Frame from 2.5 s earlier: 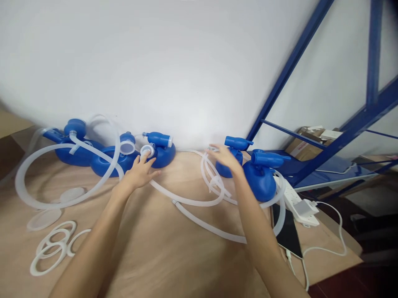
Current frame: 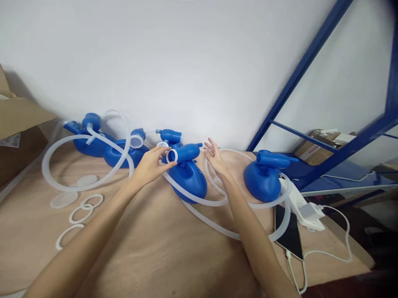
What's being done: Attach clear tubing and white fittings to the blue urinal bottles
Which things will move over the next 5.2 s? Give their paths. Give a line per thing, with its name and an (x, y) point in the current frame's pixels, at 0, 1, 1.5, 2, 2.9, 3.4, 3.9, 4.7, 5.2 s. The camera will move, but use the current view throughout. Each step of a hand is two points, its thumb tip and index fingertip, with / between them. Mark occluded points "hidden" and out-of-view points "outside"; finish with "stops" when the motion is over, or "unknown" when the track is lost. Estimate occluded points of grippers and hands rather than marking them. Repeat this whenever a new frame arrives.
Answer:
blue funnel cup: (187, 153) (188, 156) (188, 161) (184, 165) (190, 165) (188, 165) stops
large white ring: (172, 156) (178, 169) (178, 169) (178, 169) (178, 169) (178, 169) (178, 169) (174, 169) (178, 175)
small white ring: (70, 237) (70, 237) (92, 213) (106, 197) (163, 163) (164, 165) hidden hidden hidden
left hand: (178, 162)/(172, 149) (170, 165)/(169, 153) unknown
right hand: (203, 149)/(207, 138) (185, 172)/(196, 142) (195, 172)/(193, 143) (194, 175)/(189, 150) (191, 174)/(191, 153) (191, 174)/(191, 153) (190, 176)/(188, 156) (193, 176)/(191, 156) (196, 171)/(190, 149)

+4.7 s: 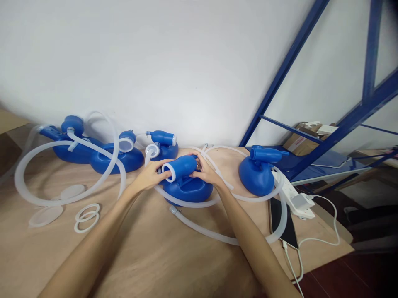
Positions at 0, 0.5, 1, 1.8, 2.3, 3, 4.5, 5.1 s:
blue funnel cup: (181, 167) (182, 169) (185, 169) (195, 170) stops
large white ring: (169, 172) (174, 179) (195, 184) stops
clear tube with white cap: (208, 233) (208, 233) (213, 233) (225, 232) (213, 213) (174, 219) (189, 216) (190, 213)
left hand: (176, 171)/(177, 161) (179, 189)/(178, 158) (188, 190)/(179, 157) (184, 171)/(177, 145) (184, 207)/(196, 162) (148, 161)/(146, 159) (178, 182)/(176, 174) (172, 176)/(170, 173)

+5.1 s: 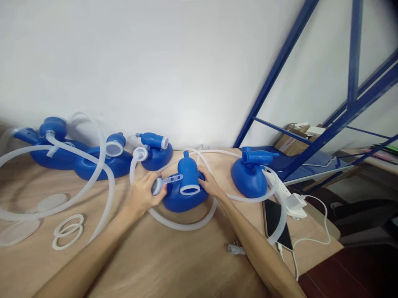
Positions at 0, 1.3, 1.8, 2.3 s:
left hand: (164, 182)/(162, 179) (170, 180)/(167, 182) stops

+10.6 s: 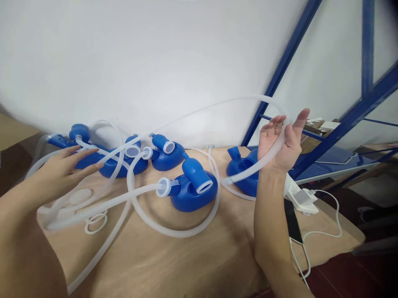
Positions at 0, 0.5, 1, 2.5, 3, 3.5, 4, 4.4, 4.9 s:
clear tube with white cap: (146, 135) (125, 149) (123, 142) (132, 141) (134, 139) (132, 139) (135, 138) (135, 138) (132, 141)
left hand: (104, 166)/(99, 158) (207, 183)/(199, 192) (177, 140)/(176, 145) (189, 151)/(183, 157) (183, 153)/(184, 153) (184, 146)/(178, 150) (178, 154)/(176, 168) (181, 156)/(172, 164) (183, 158)/(176, 166)
right hand: (285, 124)/(304, 110) (234, 110)/(238, 92) (189, 186)/(186, 154) (189, 187)/(185, 157) (187, 185)/(186, 164) (186, 183)/(187, 164) stops

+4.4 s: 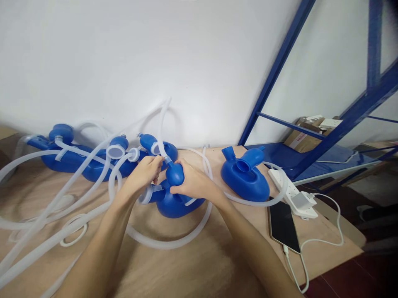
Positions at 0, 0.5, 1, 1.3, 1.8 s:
clear tube with white cap: (109, 139) (104, 143) (100, 143) stops
left hand: (166, 158)/(155, 167) (168, 160)/(159, 170) (169, 159)/(165, 173) (170, 157)/(164, 173) (169, 158)/(167, 175)

